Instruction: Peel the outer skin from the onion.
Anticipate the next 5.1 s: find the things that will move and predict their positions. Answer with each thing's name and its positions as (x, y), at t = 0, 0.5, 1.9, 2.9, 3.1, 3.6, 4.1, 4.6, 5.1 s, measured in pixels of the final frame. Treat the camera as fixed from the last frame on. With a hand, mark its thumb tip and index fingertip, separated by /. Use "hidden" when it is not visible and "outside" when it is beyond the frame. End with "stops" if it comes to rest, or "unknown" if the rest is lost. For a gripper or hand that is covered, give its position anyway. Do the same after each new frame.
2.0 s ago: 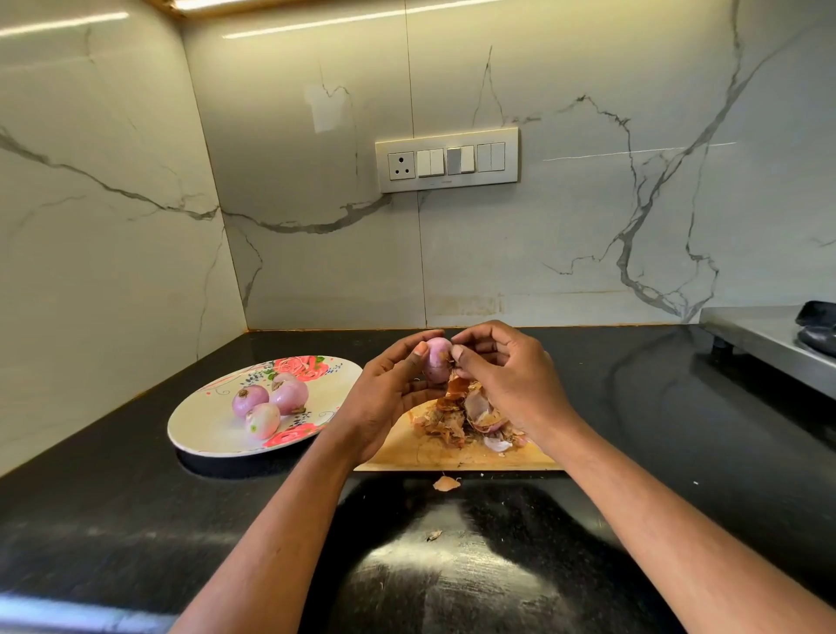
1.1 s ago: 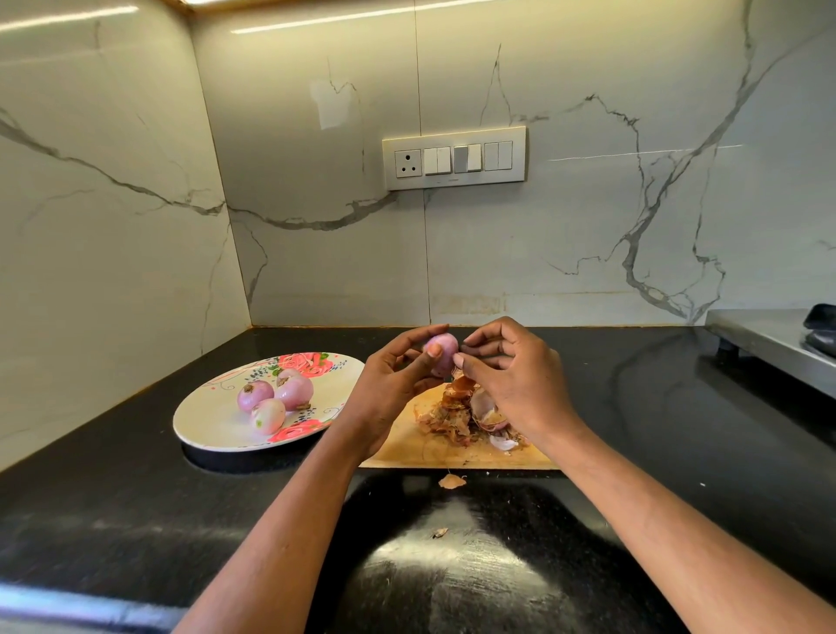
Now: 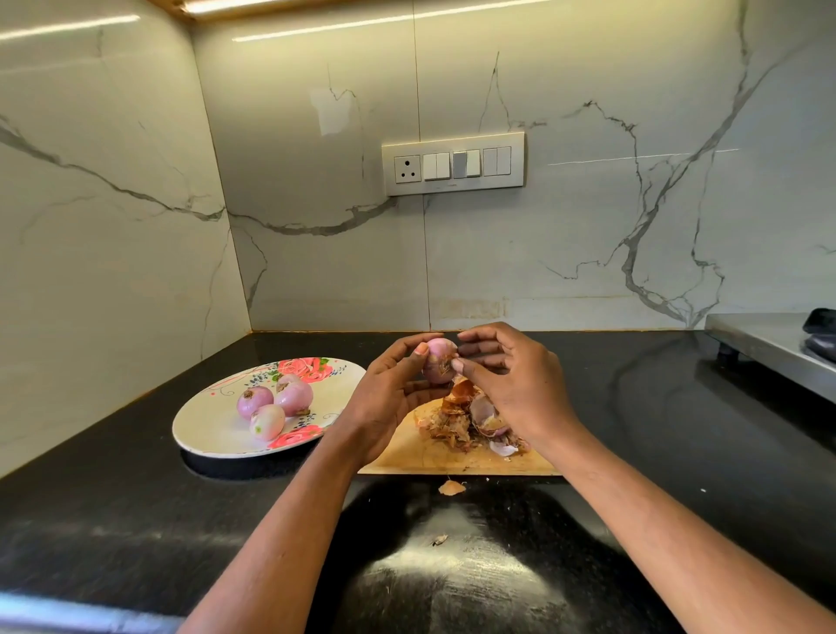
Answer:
small red onion: (440, 359) (423, 351) (439, 354) (439, 349) (436, 350) (439, 355) (443, 351) (440, 357) (445, 361)
left hand: (423, 351)/(442, 341) (414, 342)/(426, 333) (426, 344)/(444, 340) (436, 350)/(435, 328) (439, 353)/(435, 329) (445, 362)/(440, 338) (439, 354)/(439, 331) (427, 348)/(435, 337) (445, 363)/(442, 342)
right hand: (453, 364)/(461, 338) (453, 365)/(459, 350) (439, 382)/(440, 343) (465, 348)/(462, 333) (450, 361)/(456, 334) (461, 361)/(464, 350) (486, 351)/(484, 341) (455, 367)/(461, 343) (464, 369)/(471, 353)

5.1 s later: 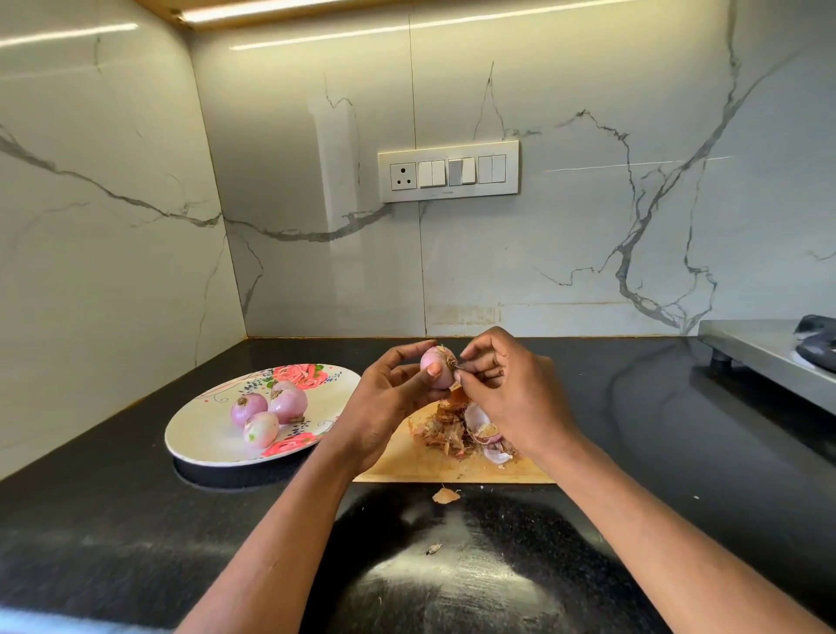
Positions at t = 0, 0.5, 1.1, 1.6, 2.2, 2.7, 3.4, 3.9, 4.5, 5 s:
left hand: (439, 370)/(436, 348) (412, 349)/(438, 355) (415, 340)/(440, 362) (420, 348)/(434, 362) (432, 352)/(437, 372) (419, 350)/(428, 361) (432, 354)/(436, 360) (415, 348)/(428, 355) (419, 347)/(438, 357) (409, 337)/(435, 348)
right hand: (458, 375)/(466, 360) (478, 369)/(464, 365) (450, 373)/(443, 355) (452, 370)/(445, 345) (457, 371)/(457, 367) (466, 367)/(453, 356) (460, 367)/(462, 364) (457, 363)/(454, 364) (478, 342)/(469, 353) (445, 366)/(441, 343)

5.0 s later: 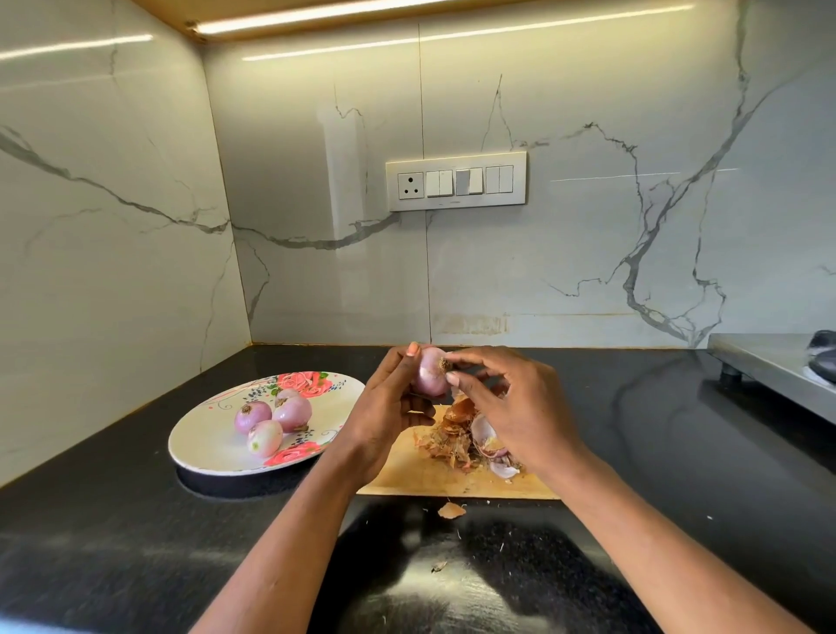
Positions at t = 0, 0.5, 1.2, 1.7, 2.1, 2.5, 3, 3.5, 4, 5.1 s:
left hand: (416, 348)/(441, 359) (431, 356)/(446, 371) (421, 351)/(446, 366) (428, 357)/(449, 367) (435, 362)/(444, 353) (433, 357)/(441, 356) (433, 360)/(440, 362) (430, 360)/(438, 367) (432, 359)/(437, 364) (427, 355)/(429, 345)
right hand: (452, 378)/(448, 354) (463, 381)/(461, 373) (456, 380)/(452, 360) (464, 376)/(461, 365) (445, 382)/(457, 361) (458, 381)/(456, 361) (445, 383)/(455, 364) (445, 386)/(454, 367) (440, 387)/(455, 365) (462, 377)/(469, 354)

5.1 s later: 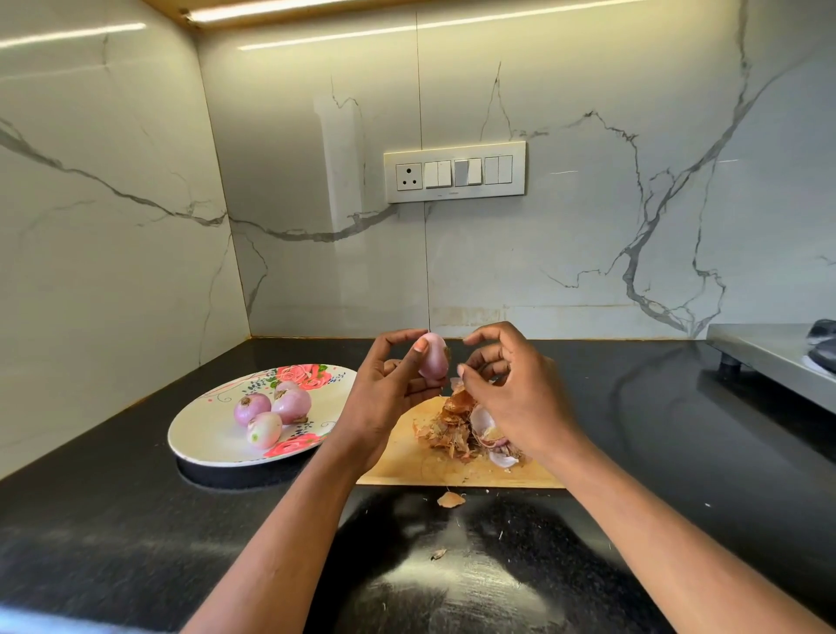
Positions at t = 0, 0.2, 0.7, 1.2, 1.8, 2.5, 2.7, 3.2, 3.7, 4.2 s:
small red onion: (434, 357) (431, 359) (433, 361) (437, 370) (435, 372) (448, 363) (444, 362) (447, 373) (439, 366) (445, 369)
left hand: (426, 346)/(428, 336) (419, 347)/(430, 341) (418, 346)/(435, 351) (427, 347)/(452, 351) (420, 345)/(449, 357) (438, 359)/(461, 368) (430, 357)/(454, 358) (433, 362)/(454, 358) (424, 353)/(448, 356) (429, 356)/(449, 360)
right hand: (461, 368)/(467, 344) (480, 359)/(473, 353) (453, 374)/(455, 350) (450, 389)/(453, 365) (463, 371)/(450, 358) (473, 353)/(469, 355) (472, 359)/(461, 353) (463, 372)/(460, 362) (445, 379)/(448, 354) (461, 366)/(463, 361)

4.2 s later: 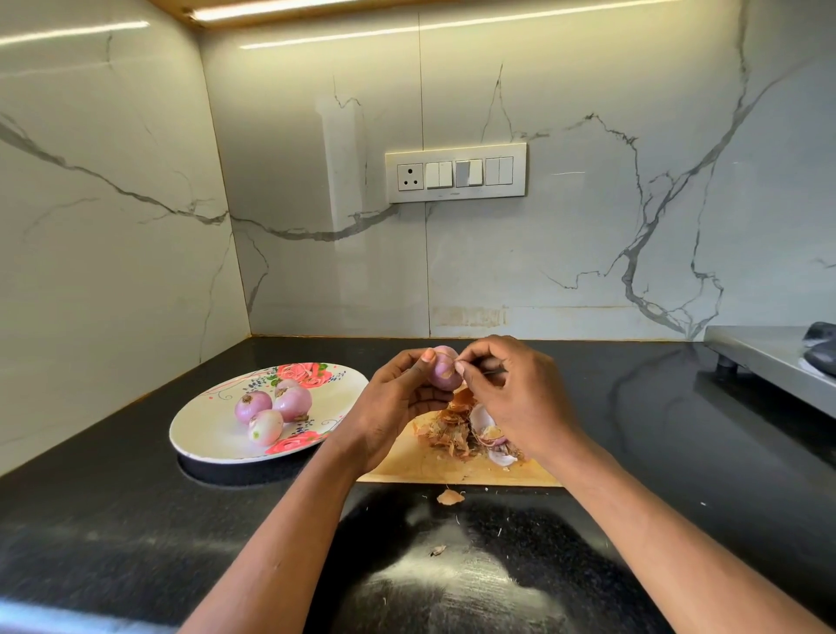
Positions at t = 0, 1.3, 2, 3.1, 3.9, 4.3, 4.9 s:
left hand: (430, 355)/(449, 359) (432, 353)/(452, 353) (430, 356)/(451, 354) (427, 355)/(446, 354) (429, 355)/(442, 349) (434, 361)/(456, 355) (412, 353)/(440, 346)
right hand: (461, 365)/(463, 361) (454, 376)/(456, 364) (452, 371)/(455, 361) (458, 373)/(461, 345) (473, 368)/(467, 356) (475, 358)/(471, 351) (476, 371)/(470, 352)

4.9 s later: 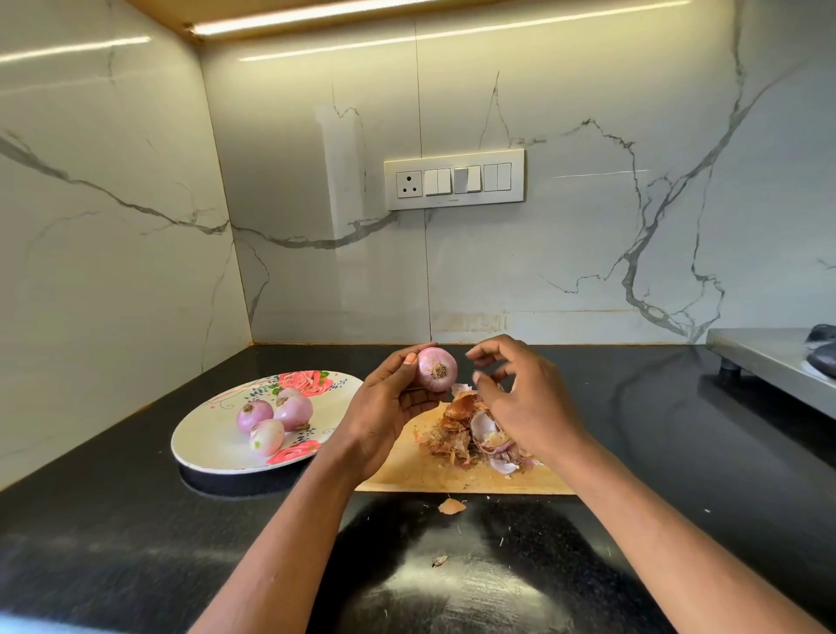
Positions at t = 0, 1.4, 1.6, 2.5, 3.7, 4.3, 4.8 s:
left hand: (412, 360)/(439, 353) (425, 362)/(447, 364) (426, 363)/(446, 365) (422, 363)/(439, 359) (449, 377)/(444, 348) (446, 379)/(447, 355) (435, 371)/(444, 353)
right hand: (477, 378)/(470, 360) (454, 382)/(452, 362) (453, 381)/(457, 369) (486, 366)/(473, 370) (457, 368)/(463, 357) (470, 365)/(470, 357) (474, 367)/(467, 358)

